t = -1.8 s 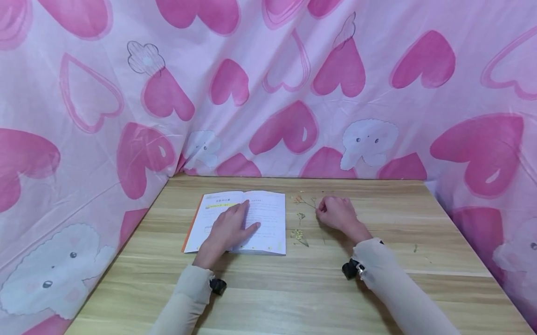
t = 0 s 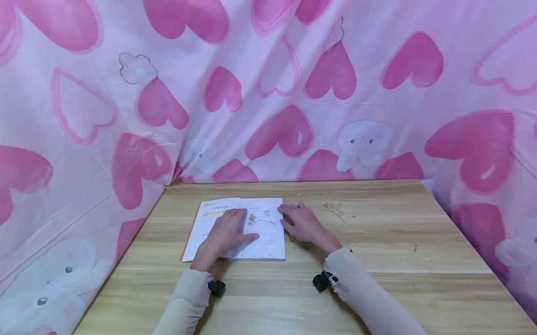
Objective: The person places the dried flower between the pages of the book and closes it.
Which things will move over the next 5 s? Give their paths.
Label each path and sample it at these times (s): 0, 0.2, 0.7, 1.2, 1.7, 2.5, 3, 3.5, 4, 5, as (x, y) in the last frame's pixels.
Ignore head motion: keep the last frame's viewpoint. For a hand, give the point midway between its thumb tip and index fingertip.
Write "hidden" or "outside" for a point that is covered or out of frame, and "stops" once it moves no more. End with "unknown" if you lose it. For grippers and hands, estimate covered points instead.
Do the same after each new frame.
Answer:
left hand: (252, 222) (260, 219) (277, 243) (281, 238) (281, 231) (264, 212) (251, 199) (221, 194) (204, 201) (211, 215)

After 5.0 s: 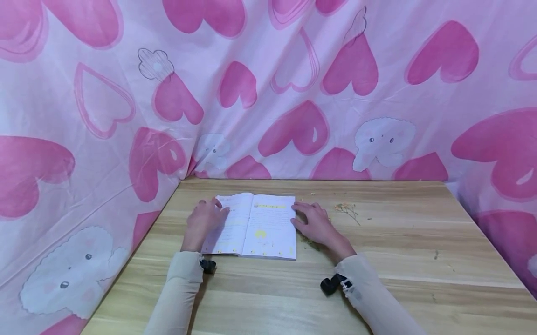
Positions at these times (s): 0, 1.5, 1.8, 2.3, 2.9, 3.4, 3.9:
left hand: (223, 211) (258, 219) stops
right hand: (292, 214) (314, 225) (315, 224) (315, 228) (320, 223) stops

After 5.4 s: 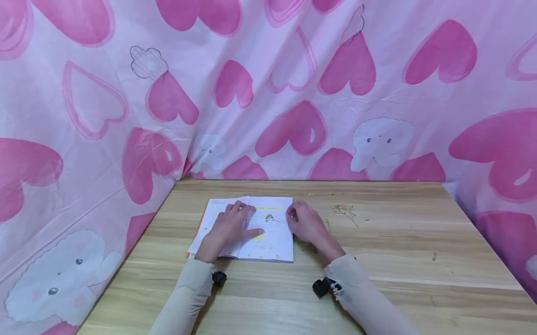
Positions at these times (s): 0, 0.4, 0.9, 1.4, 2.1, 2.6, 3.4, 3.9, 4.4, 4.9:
left hand: (259, 221) (259, 221) (262, 219) (288, 247) (291, 233) (277, 221) (264, 201) (250, 197) (226, 194) (213, 211)

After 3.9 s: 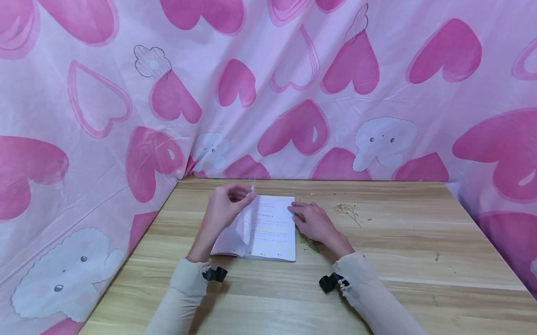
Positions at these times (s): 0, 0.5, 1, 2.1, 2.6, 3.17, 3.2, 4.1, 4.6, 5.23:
branched yellow-orange dried flower sprig: (347, 210) (347, 210) (347, 210) (347, 210) (347, 210) (347, 210) (347, 210) (346, 211) (344, 212) (336, 209)
left hand: (252, 195) (229, 193) (215, 210) (252, 217) stops
right hand: (291, 213) (291, 213) (291, 213) (291, 213) (295, 209) (318, 207) (319, 208) (359, 224) (363, 226) (355, 222)

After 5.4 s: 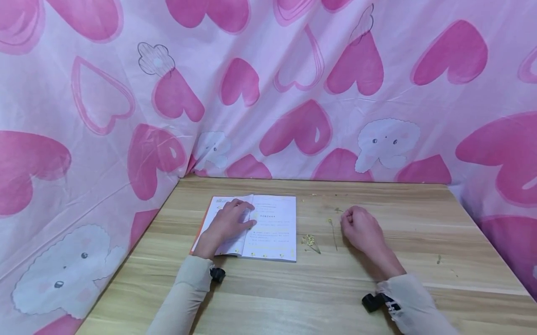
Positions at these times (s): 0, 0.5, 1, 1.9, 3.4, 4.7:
branched yellow-orange dried flower sprig: (328, 207) (295, 204) (276, 207) (268, 216) stops
right hand: (348, 220) (314, 220) (292, 222) (285, 227) (293, 216) (297, 212)

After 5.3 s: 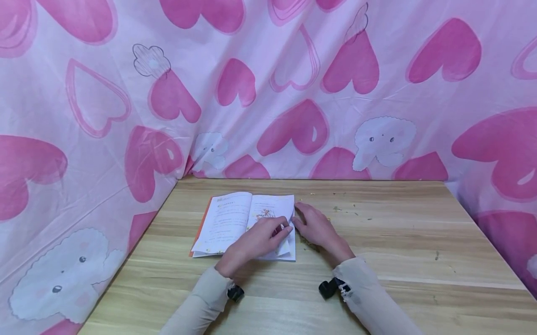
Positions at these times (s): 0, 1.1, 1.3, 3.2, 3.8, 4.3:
left hand: (291, 233) (269, 215) (267, 213) (214, 210) (212, 218) (223, 217)

